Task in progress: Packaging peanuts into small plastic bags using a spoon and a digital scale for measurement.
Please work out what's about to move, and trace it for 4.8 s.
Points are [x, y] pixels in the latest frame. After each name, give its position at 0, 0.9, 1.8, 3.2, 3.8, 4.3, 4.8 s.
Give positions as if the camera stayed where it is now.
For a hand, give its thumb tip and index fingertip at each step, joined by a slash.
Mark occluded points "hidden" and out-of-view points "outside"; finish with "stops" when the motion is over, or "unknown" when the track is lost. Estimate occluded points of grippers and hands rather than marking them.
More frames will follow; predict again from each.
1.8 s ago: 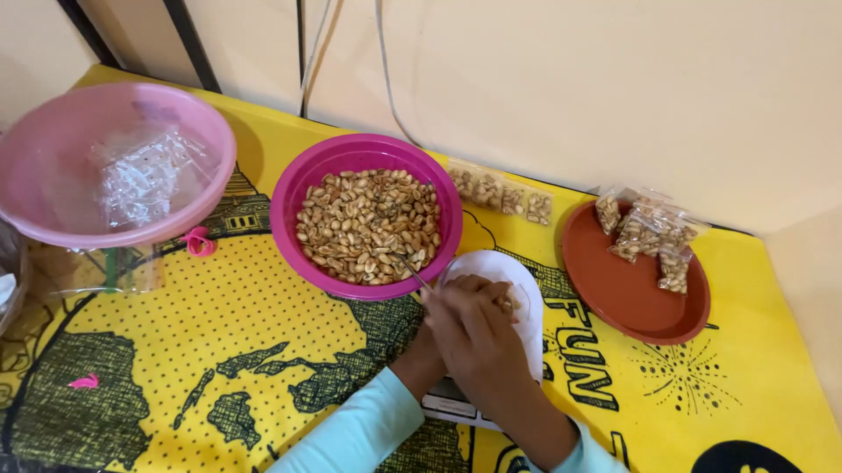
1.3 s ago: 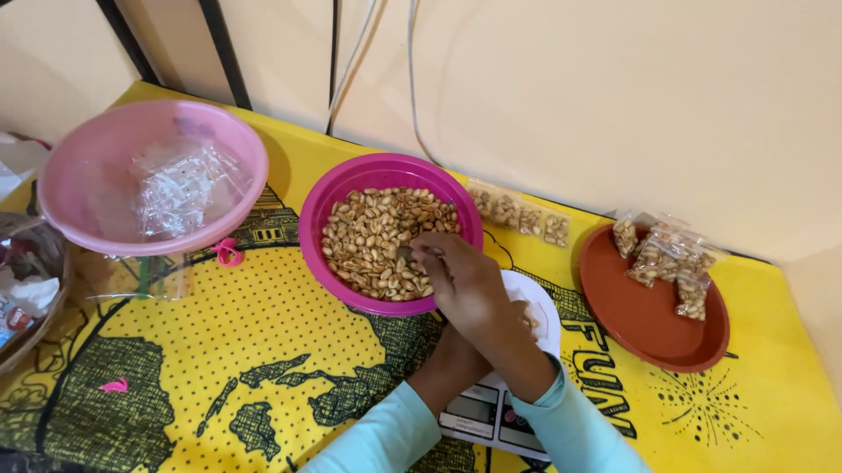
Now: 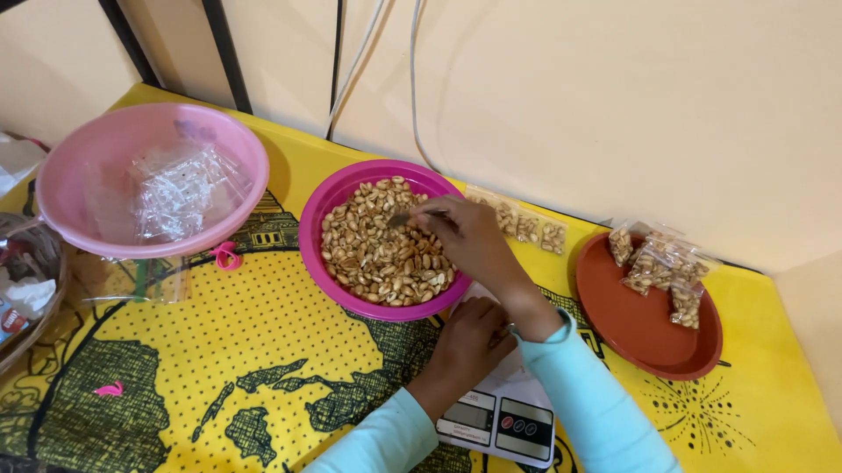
metal spoon: [417, 215] [600, 326] [582, 347] [492, 273] [602, 343] [573, 345] [568, 339]
left hand: [507, 335]/[497, 337] [520, 337]/[513, 309] [524, 344]/[520, 314] [519, 342]/[523, 319] [516, 353]/[520, 312] [513, 350]/[515, 317] [514, 350]/[516, 322]
right hand: [420, 218]/[409, 210] [639, 329]/[621, 328] [614, 351]/[596, 351] [516, 284]/[501, 281] [653, 338]/[628, 345] [606, 346]/[586, 348] [611, 335]/[594, 341]

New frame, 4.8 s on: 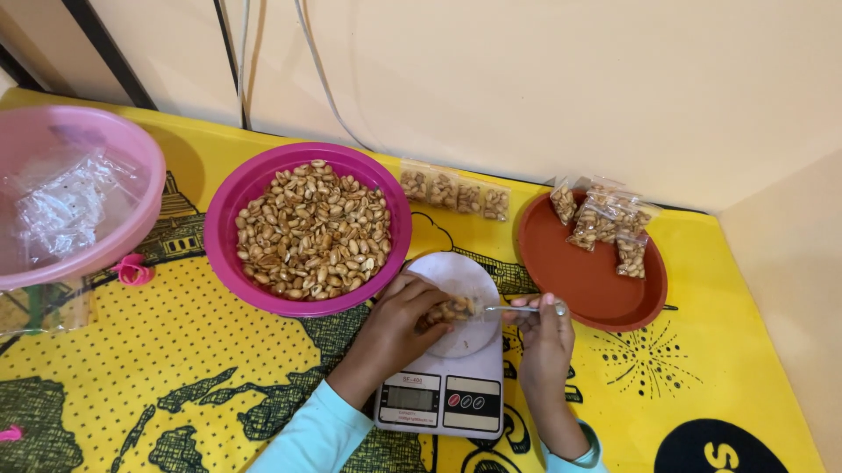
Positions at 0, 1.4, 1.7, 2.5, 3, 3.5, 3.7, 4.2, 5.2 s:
metal spoon: [508, 309] [525, 305] [541, 301] [437, 248] [538, 302] [518, 306] [507, 308] stops
left hand: [450, 328]/[448, 300] [450, 318]/[446, 297] [451, 319]/[447, 298] [451, 323]/[446, 293] [449, 318]/[448, 293] [449, 322]/[450, 292] [450, 325]/[449, 292] [451, 324]/[450, 294] [446, 310]/[448, 302]
right hand: [549, 299]/[534, 307] [571, 296]/[552, 305] [589, 297]/[568, 303] [481, 260]/[454, 261] [586, 287]/[561, 297] [556, 297]/[536, 301] [546, 299]/[526, 300] [543, 290]/[527, 295] [550, 289]/[534, 292]

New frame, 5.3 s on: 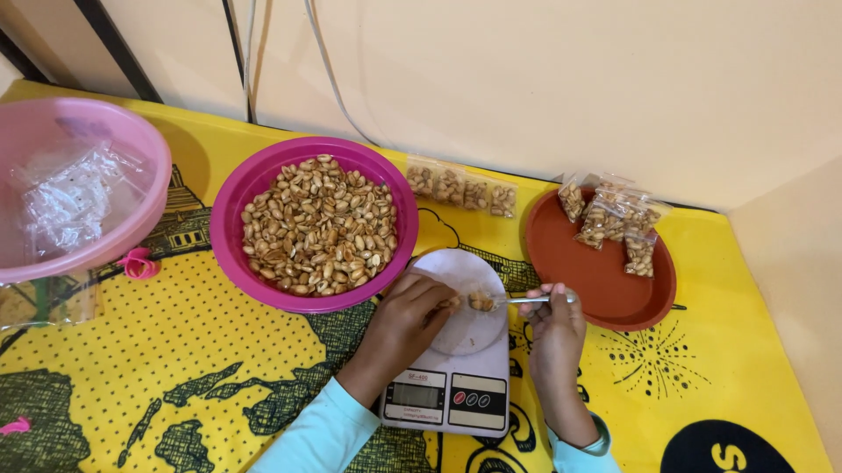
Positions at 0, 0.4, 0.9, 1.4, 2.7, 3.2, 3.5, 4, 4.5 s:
metal spoon: [518, 301] [545, 296] [534, 275] [398, 245] [516, 306] [509, 306] [519, 303] [526, 301] [556, 296]
small clear plastic bag of peanuts: [459, 302] [461, 301] [457, 302] [437, 307] [462, 307] [463, 305] stops
right hand: [562, 288]/[545, 289] [592, 289]/[575, 290] [581, 277]/[569, 271] [425, 253]/[404, 248] [567, 298]/[540, 303] [555, 289]/[536, 300] [570, 290]/[550, 299] [574, 289]/[556, 298] [610, 294]/[585, 299]

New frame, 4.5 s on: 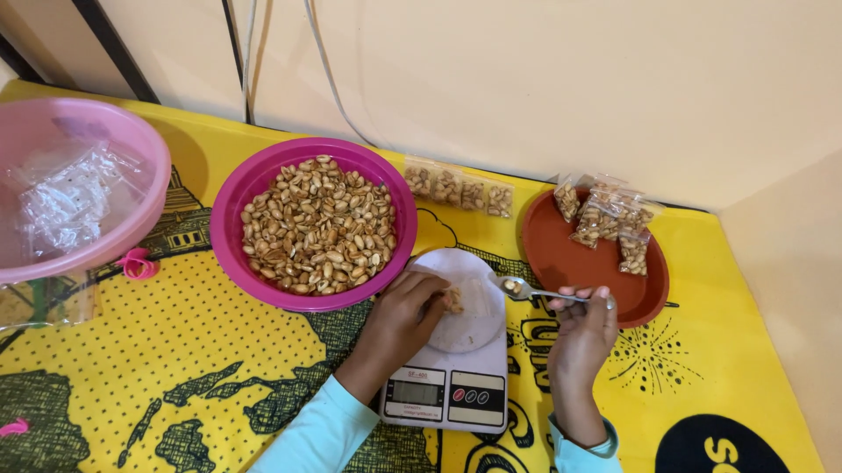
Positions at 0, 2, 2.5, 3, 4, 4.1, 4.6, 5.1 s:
metal spoon: [553, 294] [438, 250] [544, 275] [542, 298] [510, 302] [505, 302] [512, 296] [535, 295]
right hand: [605, 292]/[582, 297] [481, 257]/[455, 257] [582, 272]/[567, 269] [588, 291]/[574, 290] [546, 296]/[534, 292] [544, 294]/[532, 291] [555, 288]/[541, 286] [579, 290]/[566, 286]

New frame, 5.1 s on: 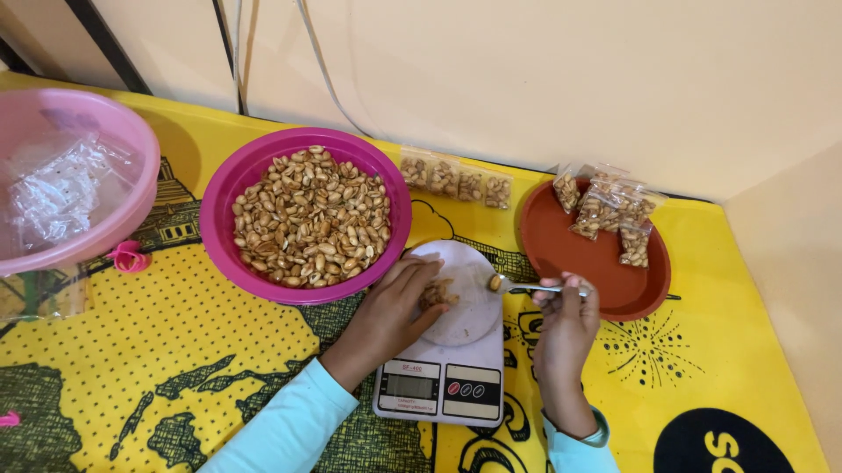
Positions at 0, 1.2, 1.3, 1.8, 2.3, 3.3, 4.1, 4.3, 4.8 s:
metal spoon: [534, 286] [552, 288] [547, 284] [385, 240] [338, 275] [342, 283] stops
small clear plastic bag of peanuts: [445, 292] [444, 293] [445, 291] [447, 294] [450, 297] [466, 316] [459, 313] stops
left hand: [444, 307]/[443, 267] [443, 304]/[440, 269] [444, 304]/[440, 272] [438, 302]/[445, 277] [376, 279]/[358, 259] [459, 331]/[461, 296] [450, 310]/[452, 305] [449, 311]/[452, 306] [451, 312]/[453, 293]
right hand: [579, 281]/[566, 277] [599, 293]/[590, 287] [595, 293]/[586, 289] [437, 267]/[419, 256] [365, 295]/[359, 268] [480, 303]/[487, 290] [466, 318]/[464, 300] [468, 318]/[466, 302] [465, 319]/[471, 306]

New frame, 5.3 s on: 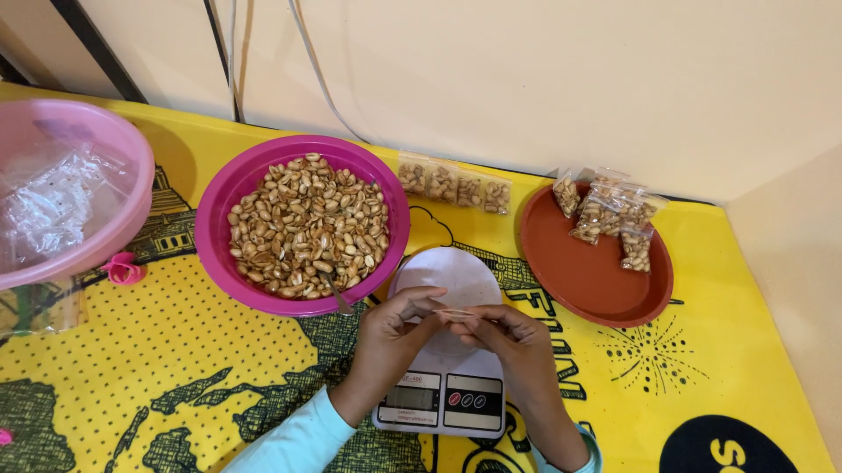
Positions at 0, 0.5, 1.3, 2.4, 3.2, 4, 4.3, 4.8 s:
left hand: [443, 315]/[447, 292] [448, 321]/[452, 302] [447, 321]/[438, 297] [451, 324]/[421, 292] [467, 345]/[457, 291] [463, 339]/[458, 304] [464, 342]/[461, 298] [458, 333]/[444, 301]
right hand: [470, 322]/[464, 309] [463, 328]/[461, 316] [464, 325]/[454, 317] [467, 325]/[464, 326] [493, 312]/[486, 310] [462, 331]/[469, 299] [466, 329]/[467, 304] [474, 321]/[477, 290]

